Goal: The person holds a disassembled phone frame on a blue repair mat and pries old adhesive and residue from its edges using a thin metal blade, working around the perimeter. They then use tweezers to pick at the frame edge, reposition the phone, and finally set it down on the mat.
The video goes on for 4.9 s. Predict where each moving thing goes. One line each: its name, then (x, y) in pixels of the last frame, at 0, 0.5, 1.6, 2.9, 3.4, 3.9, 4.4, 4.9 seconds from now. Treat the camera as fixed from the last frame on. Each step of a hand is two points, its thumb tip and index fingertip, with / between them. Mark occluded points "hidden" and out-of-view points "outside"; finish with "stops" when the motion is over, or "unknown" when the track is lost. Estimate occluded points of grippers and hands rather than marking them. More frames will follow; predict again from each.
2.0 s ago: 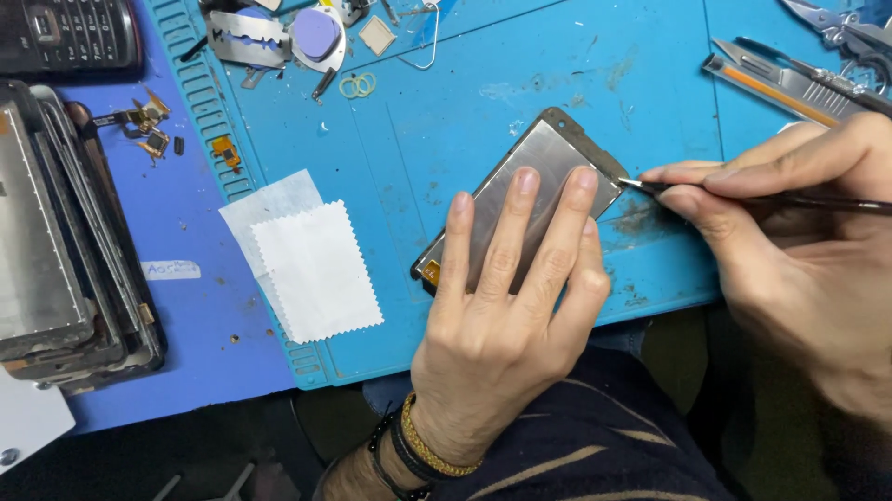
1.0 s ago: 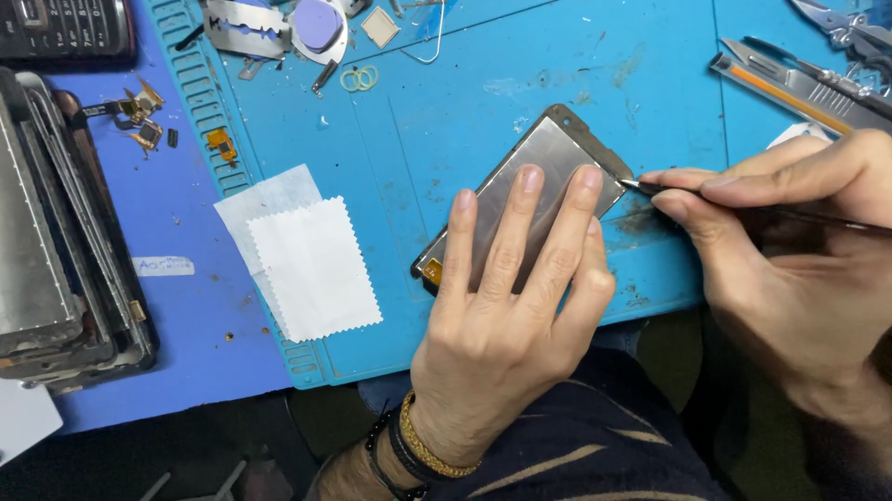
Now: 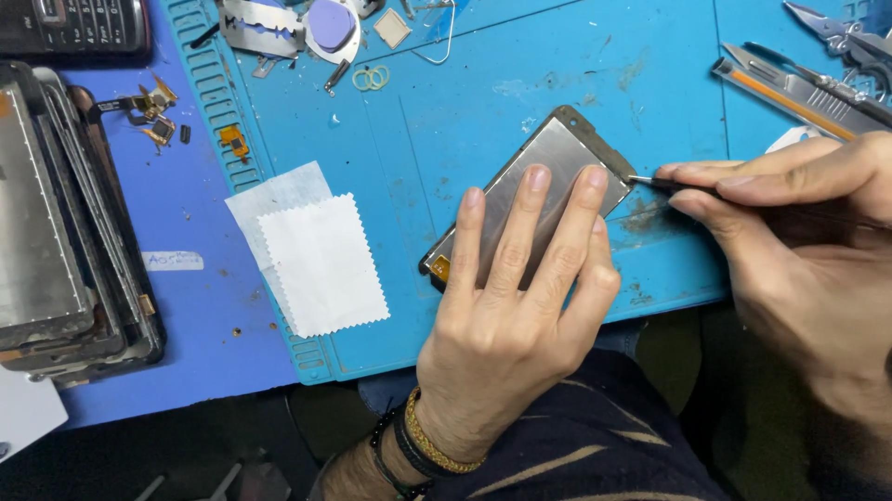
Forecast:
phone screen assembly with silver back: (527, 214) (529, 217) (528, 214) (535, 214) (530, 226) (536, 230) (537, 227) (535, 221)
black curved tweezers: (787, 199) (807, 170) (792, 190) (829, 186) (776, 125) (760, 140) stops
thin metal blade tool with silver handle: (833, 86) (833, 86) (833, 86) (833, 86) (833, 86) (871, 106) outside (879, 242)
left hand: (594, 251)/(586, 237) (592, 254)/(588, 239) (591, 251)/(584, 240) (594, 257)/(592, 234) (584, 269)/(591, 240) (588, 274)/(599, 243) (587, 270)/(620, 212) (595, 258)/(616, 213)
right hand: (685, 183)/(750, 188) (720, 154)/(756, 142) (707, 169)/(752, 168) (713, 160)/(770, 163) (813, 174)/(843, 134) outside outside (759, 215)/(761, 211)

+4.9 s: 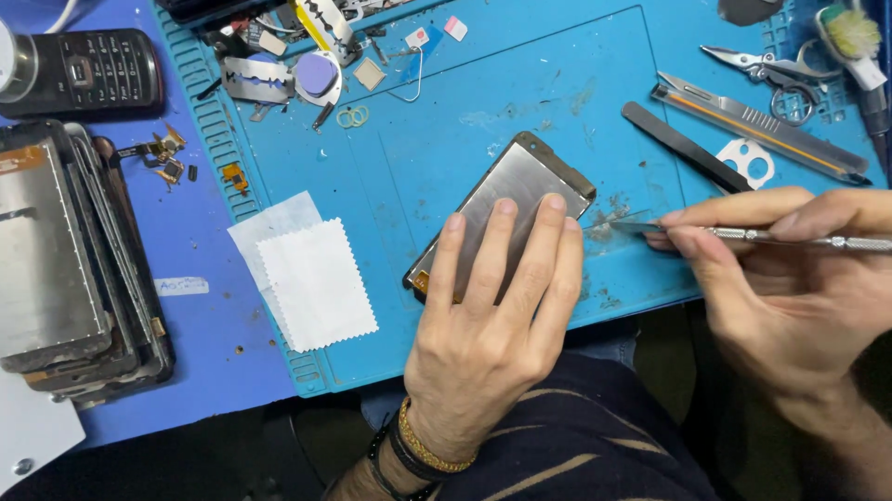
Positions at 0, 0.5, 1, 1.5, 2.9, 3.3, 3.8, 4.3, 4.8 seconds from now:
thin metal blade tool with silver handle: (780, 238) (740, 271) (716, 290) (737, 280) (748, 255) (751, 268) (749, 279) (733, 296) (744, 268)
right hand: (694, 221)/(695, 218) (660, 229)/(719, 233) (624, 230)/(669, 230) (639, 217)/(699, 229) (658, 203)/(719, 215) (663, 210)/(724, 224) (637, 203)/(703, 226) (623, 212)/(674, 228) (640, 210)/(698, 234)

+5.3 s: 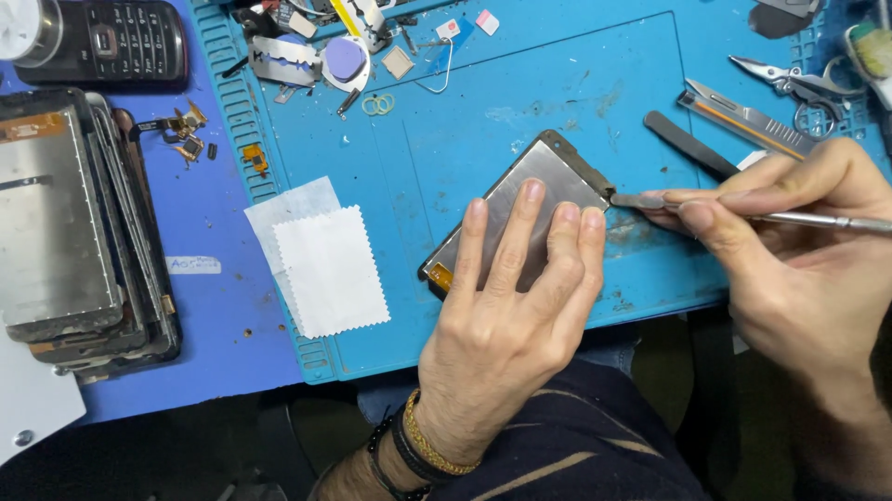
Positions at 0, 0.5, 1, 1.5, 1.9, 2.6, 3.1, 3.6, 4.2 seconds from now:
thin metal blade tool with silver handle: (787, 217) (788, 224) (852, 237) (723, 172) (710, 117) (655, 144) (648, 154) (649, 159) (672, 155)
left hand: (572, 278)/(595, 217) (569, 276)/(594, 215) (575, 275)/(601, 219) (586, 290)/(609, 224) (586, 286)/(613, 219) (577, 283)/(598, 221) (578, 285)/(600, 230) (572, 288)/(596, 231) (578, 275)/(604, 217)
right hand: (690, 194)/(746, 198) (689, 191)/(744, 203) (819, 191)/(843, 189) (652, 213)/(629, 163) (640, 176)/(623, 128) (640, 177)/(629, 148) (623, 189)/(631, 144) (625, 184)/(648, 160) (633, 168)/(661, 151)

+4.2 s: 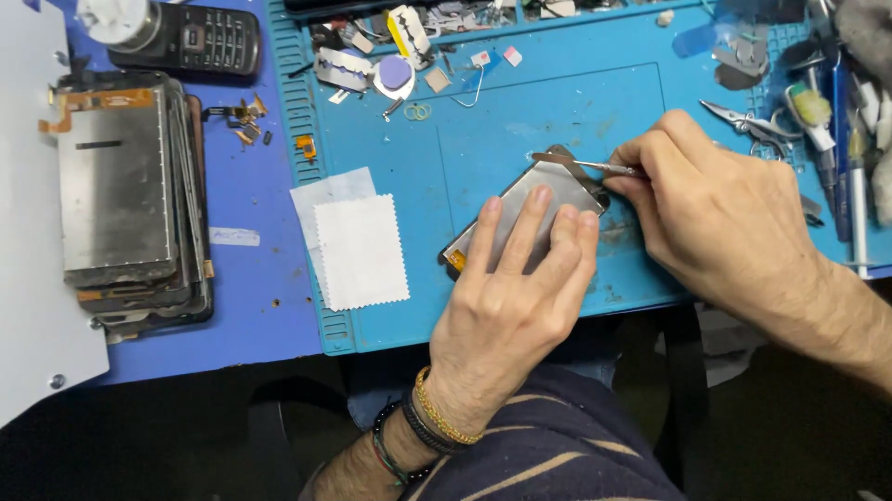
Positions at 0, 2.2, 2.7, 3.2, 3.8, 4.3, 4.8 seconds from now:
phone screen assembly with silver back: (524, 228) (546, 230) (575, 225) (558, 237) (512, 225) (515, 240) (521, 249)
thin metal blade tool with silver handle: (641, 173) (891, 315) (849, 468) (802, 392) (862, 401) (832, 195) (847, 192)
left hand: (567, 268)/(589, 217) (576, 270)/(611, 218) (580, 288)/(635, 217) (562, 294)/(600, 235) (537, 275)/(590, 207) (570, 328)/(593, 233) (562, 284)/(571, 203)
right hand: (611, 182)/(633, 170) (822, 349)/(819, 340) (785, 400)/(796, 400) (786, 381)/(796, 380) (839, 424)/(827, 440) (755, 180)/(744, 156) (778, 181)/(750, 164)

